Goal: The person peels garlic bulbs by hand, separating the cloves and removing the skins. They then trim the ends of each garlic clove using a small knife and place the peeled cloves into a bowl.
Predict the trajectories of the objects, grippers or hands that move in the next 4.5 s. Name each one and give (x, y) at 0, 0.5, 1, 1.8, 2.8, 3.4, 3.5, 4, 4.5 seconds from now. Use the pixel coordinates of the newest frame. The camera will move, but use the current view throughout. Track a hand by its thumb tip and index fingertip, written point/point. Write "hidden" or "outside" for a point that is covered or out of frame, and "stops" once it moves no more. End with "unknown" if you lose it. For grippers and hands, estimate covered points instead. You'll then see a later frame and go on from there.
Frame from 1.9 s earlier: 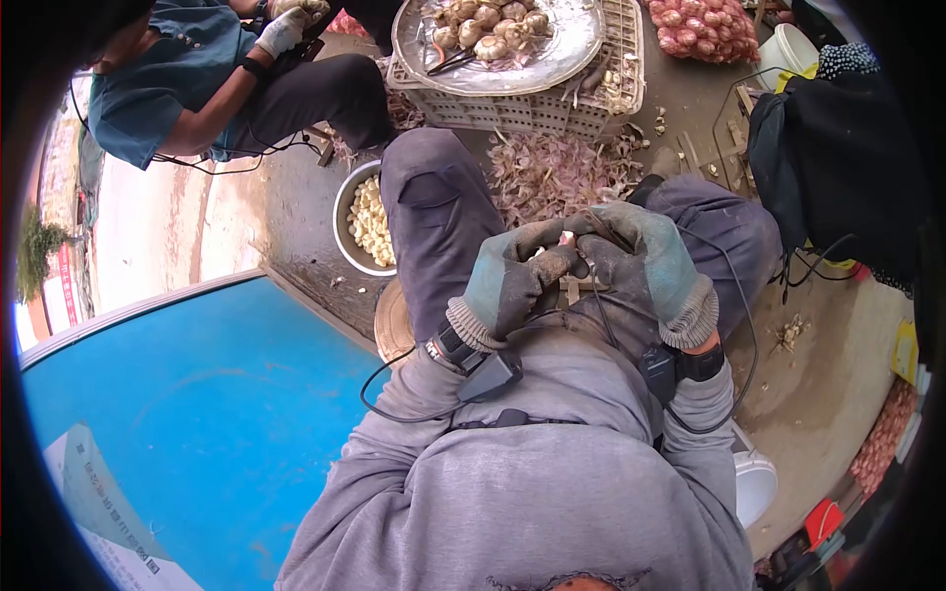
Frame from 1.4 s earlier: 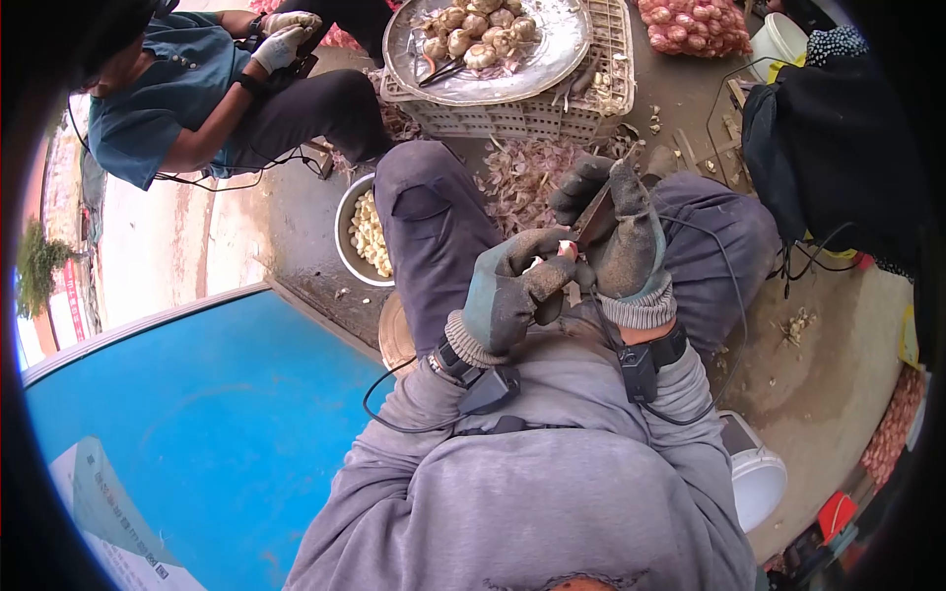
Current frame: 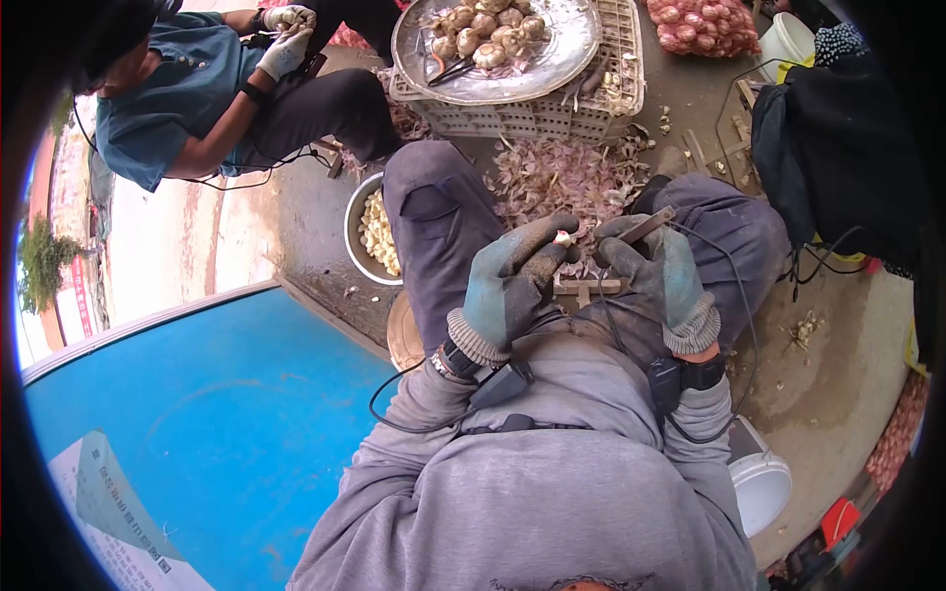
garlic clove: (563, 239) (579, 261) (585, 281) (571, 253) (572, 254) (584, 260) (580, 259) (560, 253) (543, 241)
left hand: (567, 252)/(573, 223) (573, 276)/(583, 247) (579, 293)/(587, 268) (579, 277)/(580, 247) (581, 280)/(579, 250) (588, 280)/(589, 246) (585, 277)/(587, 247) (549, 252)/(573, 243) (543, 253)/(550, 231)
right hand: (609, 243)/(605, 231) (616, 249)/(604, 231) (617, 253)/(602, 244) (627, 229)/(610, 225) (626, 236)/(615, 226) (617, 240)/(603, 228) (618, 238)/(603, 230) (639, 235)/(617, 233) (604, 237)/(590, 227)

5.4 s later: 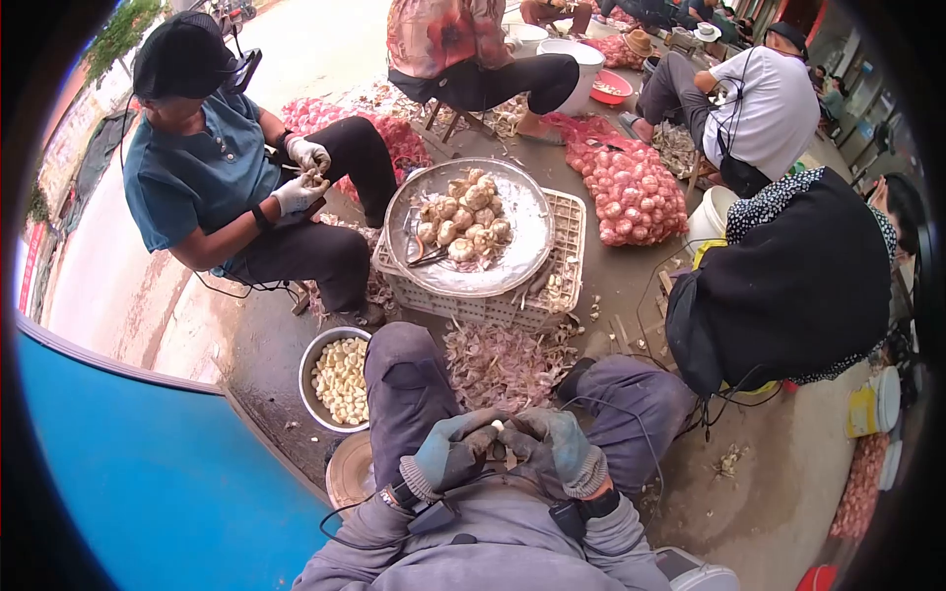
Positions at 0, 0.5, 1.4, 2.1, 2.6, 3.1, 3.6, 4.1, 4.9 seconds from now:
small knife: (526, 428) (532, 418) (523, 401) (529, 401) (534, 401) (536, 407) stops
garlic clove: hidden hidden (323, 389) (462, 417) (502, 413) (509, 421) (509, 425) (510, 428) (503, 423)
garlic clove: hidden hidden (329, 405) (408, 423) (474, 433) hidden hidden hidden hidden
left hand: (495, 434)/(508, 422) (481, 446)/(491, 427) (307, 370)/(331, 353) (461, 395)/(476, 367) (491, 420)/(508, 401) (501, 433)/(495, 404) (491, 433)/(495, 415) (478, 419)/(485, 419) (505, 434)/(511, 411)
right hand: (507, 437)/(512, 432) (504, 434)/(509, 441) (504, 411)/(499, 412) (467, 429)/(470, 402) (510, 413)/(506, 402) (519, 417)/(514, 410) (517, 422)/(510, 416) (515, 424)/(508, 417) (513, 423)/(514, 401)

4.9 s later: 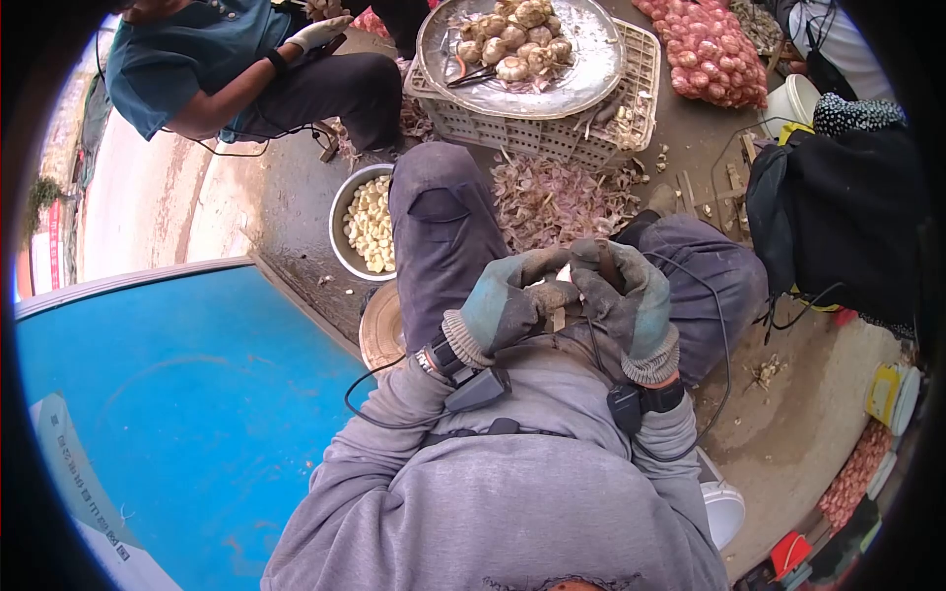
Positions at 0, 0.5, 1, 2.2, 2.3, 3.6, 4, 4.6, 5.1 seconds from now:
small knife: (609, 267) (625, 250) (635, 237) (630, 251) (633, 249) (641, 257) (638, 260) (645, 257) (639, 264)
garlic clove: (565, 275) (580, 287) (570, 278) (577, 275) (577, 275) (581, 273) (583, 280) (582, 271) (579, 281)
left hand: (568, 291)/(575, 260) (588, 309)/(595, 289) (577, 298)/(585, 282) (581, 295)/(584, 260) (581, 297)/(584, 262) (582, 288)/(584, 263) (581, 289)/(586, 270) (580, 282)/(581, 261) (574, 296)/(582, 280)
right hand: (579, 277)/(581, 247) (647, 209)/(618, 199) (625, 243)/(605, 230) (609, 249)/(603, 237) (612, 251)/(601, 241) (618, 261)/(607, 250) (622, 265)/(600, 257) (612, 259)/(610, 241) (623, 264)/(606, 252)

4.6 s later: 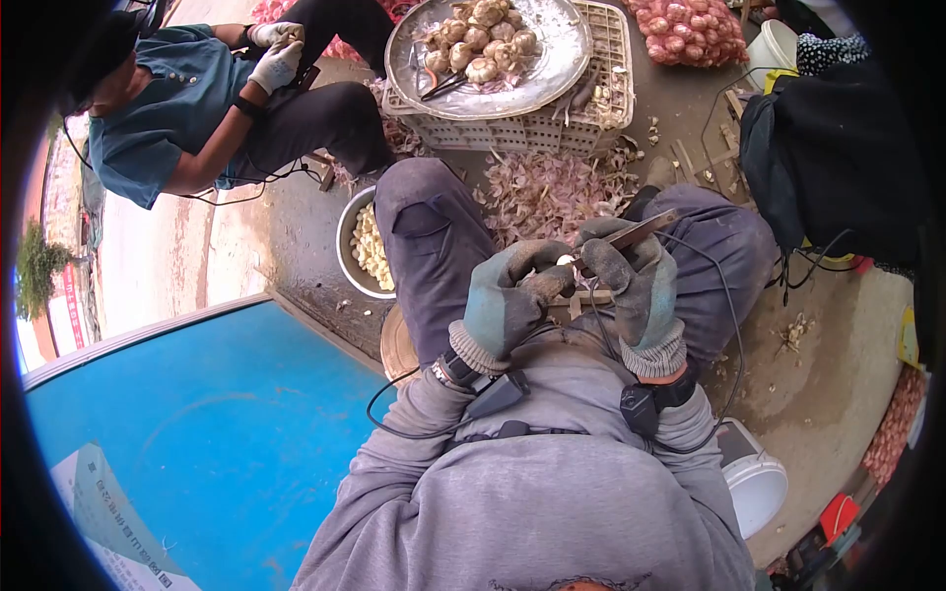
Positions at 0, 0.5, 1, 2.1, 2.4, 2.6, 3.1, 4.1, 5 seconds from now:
small knife: (628, 238) (623, 247) (623, 243) (631, 240) (627, 244) (616, 240) (590, 244) (601, 229) (602, 226)
garlic clove: (568, 263) (568, 273) (565, 272) (566, 272) (502, 253) (359, 229) hidden hidden hidden
garlic clove: hidden hidden hidden hidden hidden hidden (334, 269) (499, 268) (535, 267)
left hand: (567, 275)/(566, 253) (564, 289)/(571, 272) (562, 283)/(566, 258) (569, 291)/(571, 262) (502, 261)/(519, 238) (357, 234)/(376, 221) (310, 248)/(335, 235) (475, 252)/(522, 234) (511, 246)/(570, 226)
right hand: (594, 246)/(591, 228) (605, 249)/(589, 240) (588, 257)/(584, 244) (599, 250)/(590, 238) (602, 253)/(591, 249) (594, 258)/(587, 249) (567, 262)/(563, 252) (556, 249)/(553, 218) (559, 243)/(555, 235)

